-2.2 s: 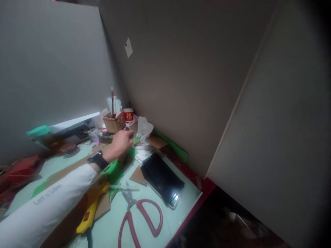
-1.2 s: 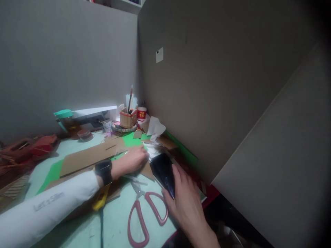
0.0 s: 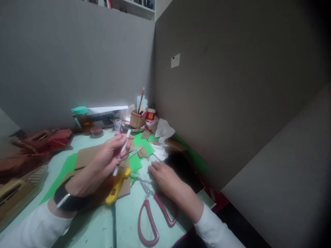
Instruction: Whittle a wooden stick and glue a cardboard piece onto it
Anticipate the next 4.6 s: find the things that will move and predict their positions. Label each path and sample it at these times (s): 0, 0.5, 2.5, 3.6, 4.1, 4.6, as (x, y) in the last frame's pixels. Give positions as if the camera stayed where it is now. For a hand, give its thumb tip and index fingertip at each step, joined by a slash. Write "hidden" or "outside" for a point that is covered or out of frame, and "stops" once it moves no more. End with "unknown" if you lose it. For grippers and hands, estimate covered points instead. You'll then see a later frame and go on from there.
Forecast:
red-handled scissors: (153, 205) (152, 206) hidden (106, 179) (110, 184) (115, 192)
white pen: (123, 152) (111, 158) hidden (93, 181) (97, 188) (105, 199)
left hand: (129, 138)/(128, 142) (120, 143)/(115, 148) unknown
right hand: (153, 178)/(151, 174) (171, 204)/(161, 198) (144, 157)/(145, 155) (173, 201)/(170, 214) (173, 185)/(169, 192) (143, 158)/(146, 155)

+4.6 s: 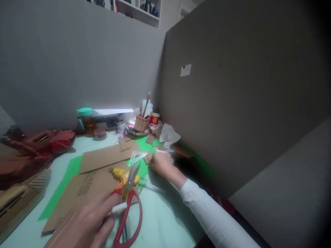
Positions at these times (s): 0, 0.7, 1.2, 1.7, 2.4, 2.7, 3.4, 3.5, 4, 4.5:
red-handled scissors: (128, 201) (131, 198) (133, 196) (130, 191) (130, 193) (130, 190) (89, 157) (85, 155) (87, 154) (128, 179)
white pen: (118, 208) (122, 202) (123, 199) (121, 192) (123, 195) (124, 193) (76, 163) (72, 159) (74, 158) (119, 184)
bunch of angular cardboard scraps: (148, 159) (165, 161) (181, 176) hidden hidden hidden hidden hidden hidden hidden
right hand: (149, 163)/(152, 160) (166, 165)/(170, 168) (180, 181)/(186, 182) (211, 211)/(203, 208) (174, 195)/(180, 201) unknown

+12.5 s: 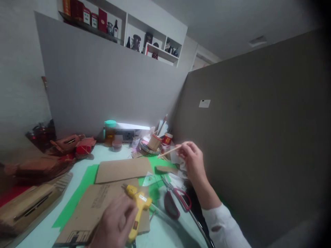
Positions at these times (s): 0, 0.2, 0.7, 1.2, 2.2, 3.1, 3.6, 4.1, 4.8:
short wooden stick: (171, 151) (151, 177) (147, 185) (142, 178) (132, 195) hidden hidden hidden hidden
left hand: (133, 206)/(135, 215) (133, 187)/(136, 179) (138, 187)/(130, 208) (125, 173)/(120, 183) (127, 195)/(125, 205) (130, 211)/(131, 204) (125, 211)/(128, 206) (126, 213)/(129, 205) (124, 206)/(127, 209)
right hand: (182, 141)/(179, 145) (165, 160)/(164, 166) (138, 188)/(138, 190) (149, 179)/(147, 179) (136, 197)/(135, 203) unknown

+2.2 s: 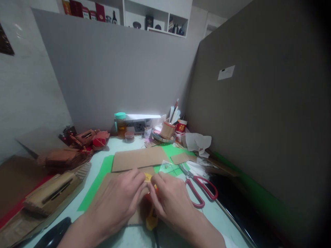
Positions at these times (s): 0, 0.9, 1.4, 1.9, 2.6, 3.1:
left hand: (142, 182)/(142, 193) (147, 198)/(147, 192) (142, 199)/(145, 194) (143, 200)/(146, 193) (140, 193)/(144, 197) (140, 193)/(146, 194)

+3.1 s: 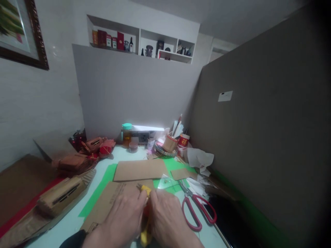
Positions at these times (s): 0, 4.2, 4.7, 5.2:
right hand: (156, 211)/(151, 206) (179, 163)/(181, 159) (181, 160)/(183, 158) (185, 147)/(187, 145)

